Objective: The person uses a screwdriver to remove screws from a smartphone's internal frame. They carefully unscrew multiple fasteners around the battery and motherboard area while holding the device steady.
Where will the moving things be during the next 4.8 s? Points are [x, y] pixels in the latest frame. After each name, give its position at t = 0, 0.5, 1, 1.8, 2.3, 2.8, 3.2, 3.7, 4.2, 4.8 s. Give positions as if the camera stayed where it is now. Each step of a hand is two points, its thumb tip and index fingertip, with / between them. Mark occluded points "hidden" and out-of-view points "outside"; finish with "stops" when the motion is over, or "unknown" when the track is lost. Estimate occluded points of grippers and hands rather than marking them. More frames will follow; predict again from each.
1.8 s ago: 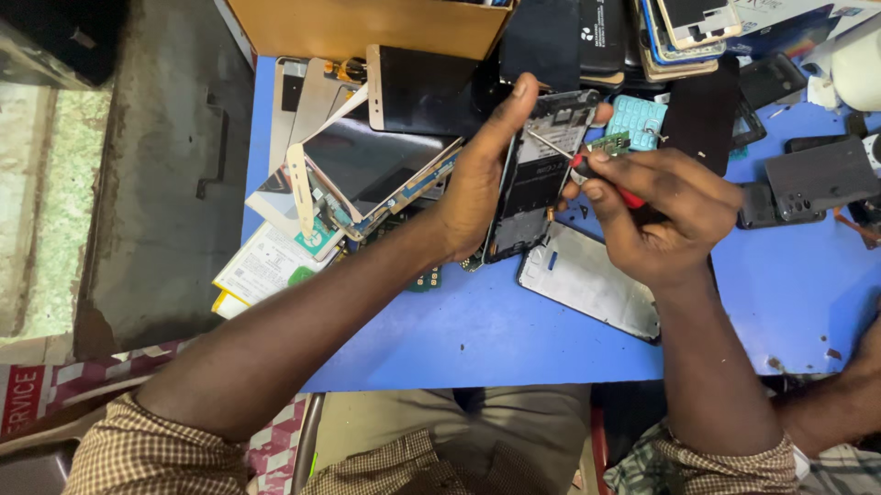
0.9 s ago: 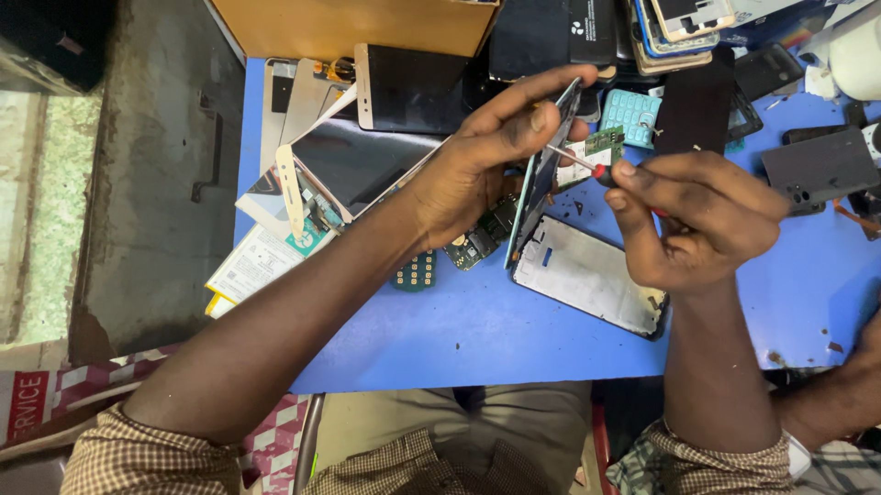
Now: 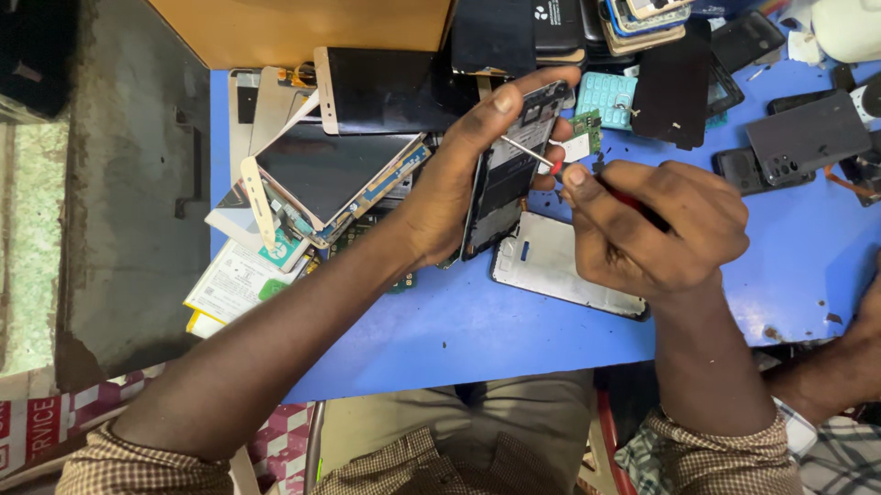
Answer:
opened HTC smartphone frame: [511, 170] [507, 179] [499, 189] [508, 199] [512, 201] [485, 184] [484, 183] [495, 187] [497, 196] [497, 197]
red and black screwdriver: [595, 186] [587, 206] [626, 180] [584, 207] [592, 207] [619, 162] [616, 172] [626, 175] [635, 179] [638, 179]
left hand: [513, 88]/[569, 75] [512, 99]/[571, 100] [479, 57]/[564, 105] [489, 84]/[572, 122] [505, 127]/[573, 131] [447, 92]/[544, 92] [452, 95]/[540, 106] [480, 115]/[547, 111] [482, 112]/[554, 129] [484, 110]/[562, 125]
right hand: [580, 174]/[569, 173] [594, 193]/[559, 193] [569, 180]/[609, 127] [547, 173]/[555, 161] [555, 170]/[570, 160] [581, 164]/[582, 122] [581, 165]/[574, 133] [595, 165]/[585, 143] [600, 183]/[593, 154] [602, 182]/[594, 150]

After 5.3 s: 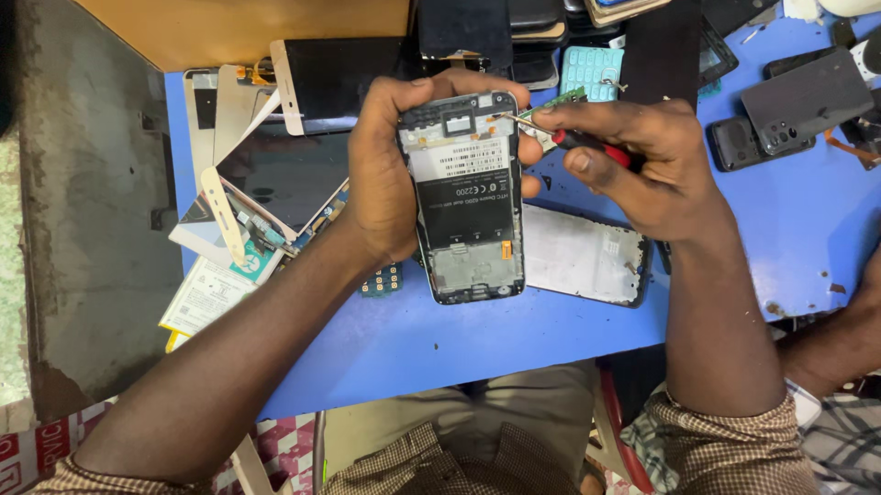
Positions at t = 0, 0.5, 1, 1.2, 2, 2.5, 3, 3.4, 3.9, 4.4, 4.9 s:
opened HTC smartphone frame: [465, 197] [464, 188] [460, 181] [459, 179] [472, 185] [486, 196] [482, 183] [479, 170] [474, 165] [477, 168] [439, 208]
red and black screwdriver: [600, 148] [606, 150] [606, 147] [605, 146] [603, 163] [611, 173] [603, 167] [602, 145] [623, 138] [676, 90] [600, 163]
left hand: [419, 78]/[522, 95] [421, 75]/[519, 88] [433, 81]/[518, 82] [419, 93]/[508, 84] [443, 118]/[504, 89] [487, 114]/[501, 106] [484, 68]/[507, 80] [473, 71]/[498, 63] [465, 93]/[483, 44] [489, 97]/[466, 23] [409, 43]/[498, 48]
right hand: [570, 158]/[553, 118] [566, 156]/[553, 119] [568, 151]/[555, 113] [567, 152]/[554, 114] [564, 155]/[558, 125] [614, 171]/[541, 141] [602, 167]/[533, 131] [604, 151]/[540, 115] [585, 129]/[581, 86] [671, 157]/[658, 49] [522, 232]/[539, 159]

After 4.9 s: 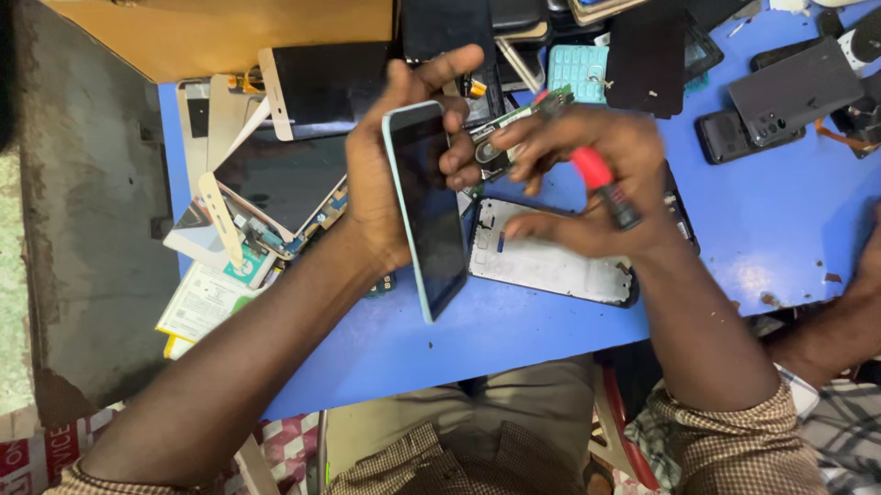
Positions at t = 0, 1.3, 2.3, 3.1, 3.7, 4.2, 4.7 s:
opened HTC smartphone frame: [428, 209] [485, 116] [535, 200] [478, 192] [484, 193] [479, 187] [480, 187]
red and black screwdriver: [584, 159] [596, 131] [630, 116] [611, 168] [610, 179] [590, 176] [600, 146]
left hand: [390, 48]/[480, 50] [474, 105]/[390, 4] [487, 106]/[547, 148] [433, 89]/[535, 134] [444, 93]/[543, 122] [427, 82]/[532, 111] [415, 79]/[526, 122]
right hand: [509, 230]/[524, 158] [616, 162]/[565, 135] [597, 101]/[586, 113] [576, 158]/[568, 139] [571, 155]/[568, 152] [554, 154]/[552, 151] [569, 129]/[566, 138]

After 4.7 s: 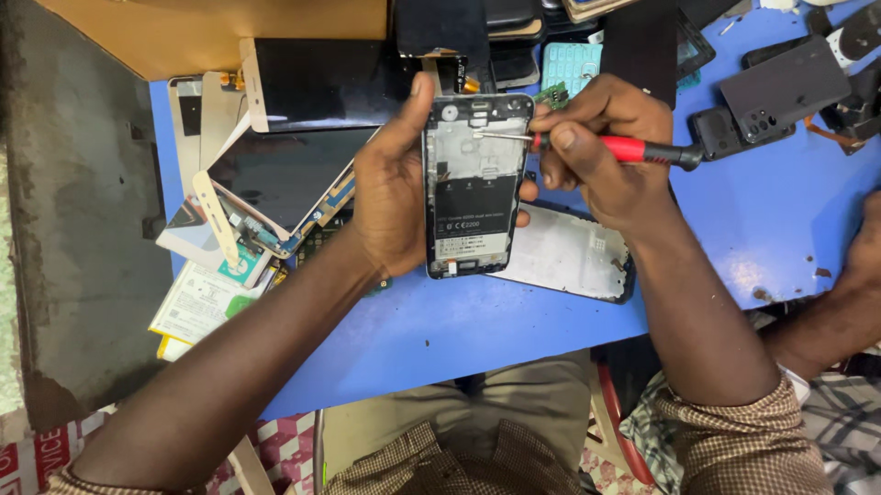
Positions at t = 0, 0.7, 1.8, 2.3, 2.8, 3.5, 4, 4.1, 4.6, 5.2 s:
opened HTC smartphone frame: [475, 186] [479, 198] [471, 181] [478, 181] [489, 162] [492, 167] [486, 207] [481, 205] [470, 211] [466, 204]
red and black screwdriver: [595, 144] [596, 141] [614, 157] [598, 185] [624, 196] [633, 194] [635, 171] [635, 167] [625, 170] [611, 179]
left hand: [410, 77]/[521, 120] [417, 83]/[533, 137] [447, 89]/[533, 97] [457, 114]/[529, 96] [514, 208]/[513, 64] [530, 200]/[521, 63] [460, 185]/[550, 153] [460, 151]/[542, 167] [475, 96]/[536, 175] [486, 96]/[522, 164]
right hand: [564, 127]/[560, 137] [574, 120]/[557, 135] [593, 173]/[574, 131] [563, 188]/[552, 153] [589, 183]/[578, 157] [598, 187]/[583, 159] [622, 167]/[590, 143] [624, 161]/[585, 144] [608, 158]/[576, 147] [568, 169]/[557, 150]

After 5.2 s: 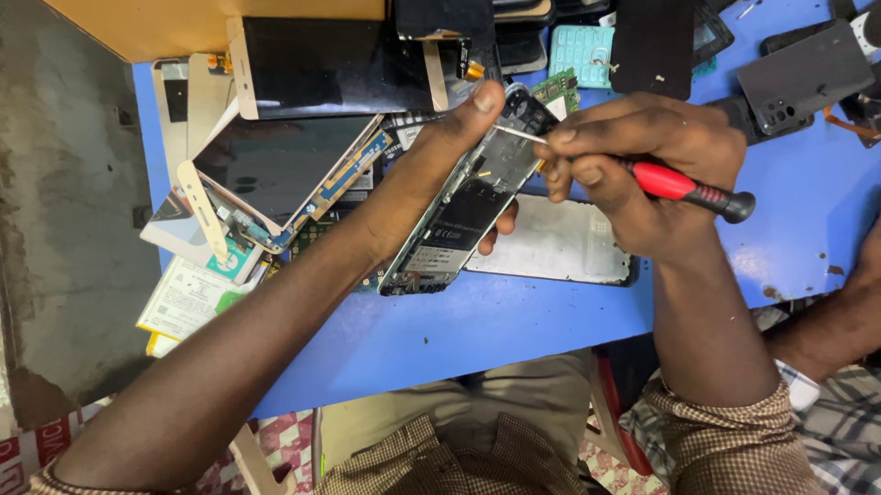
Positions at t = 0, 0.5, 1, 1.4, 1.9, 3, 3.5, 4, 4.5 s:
opened HTC smartphone frame: [468, 193] [468, 189] [457, 150] [457, 147] [441, 153] [453, 158] [446, 158] [451, 152] [450, 148]
red and black screwdriver: [625, 168] [631, 143] [598, 165] [566, 183] [559, 206] [541, 234] [528, 259] [562, 191] [559, 179]
left hand: [492, 75]/[528, 151] [491, 78]/[528, 169] [425, 42]/[503, 55] [413, 37]/[503, 90] [374, 22]/[485, 46] [400, 55]/[487, 93] [399, 54]/[482, 93] [389, 40]/[499, 83] [383, 51]/[495, 83]
right hand: [578, 156]/[567, 135] [595, 128]/[573, 121] [538, 164]/[541, 135] [528, 194]/[508, 169] [518, 210]/[498, 182] [491, 244]/[479, 235] [495, 259]/[472, 253] [527, 199]/[506, 208] [529, 186]/[508, 196]

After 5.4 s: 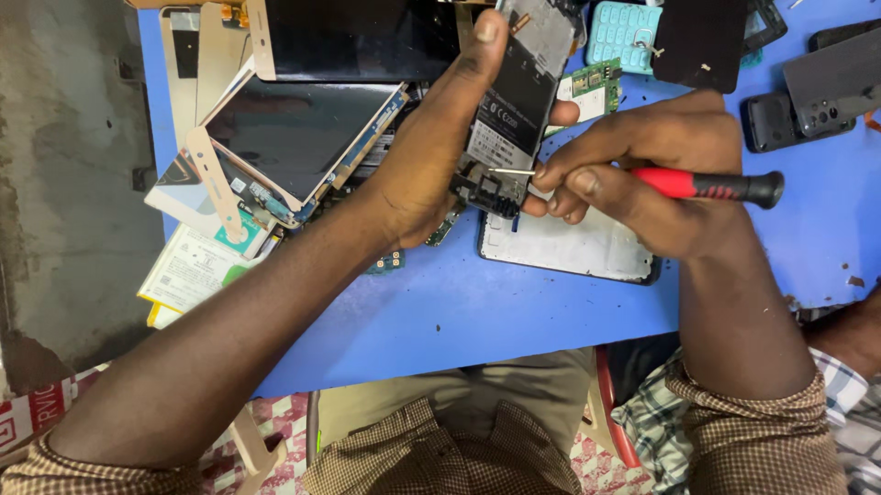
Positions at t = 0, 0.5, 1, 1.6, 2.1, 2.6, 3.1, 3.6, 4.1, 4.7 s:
opened HTC smartphone frame: [520, 99] [531, 97] [533, 92] [546, 100] [483, 86] [468, 90] [494, 94] [507, 91] [517, 98] [495, 116]
red and black screwdriver: [636, 180] [630, 197] [627, 190] [689, 157] [721, 137] [633, 158] [635, 167] [674, 136] [740, 78] [721, 88]
left hand: [487, 11]/[554, 39] [480, 22]/[552, 59] [486, 23]/[552, 58] [552, 97]/[540, 6] [509, 43]/[546, 21] outside/[508, 41] [532, 87]/outside [536, 79]/[493, 26] [510, 95]/[509, 18] [507, 47]/[496, 49]
right hand: [586, 167]/[565, 167] [576, 181]/[554, 182] [561, 177]/[547, 177] [623, 176]/[613, 151] [687, 129]/[660, 122] [612, 175]/[571, 151] [626, 186]/[568, 161] [635, 145]/[612, 122] [707, 40]/[670, 24] [694, 52]/[649, 39]

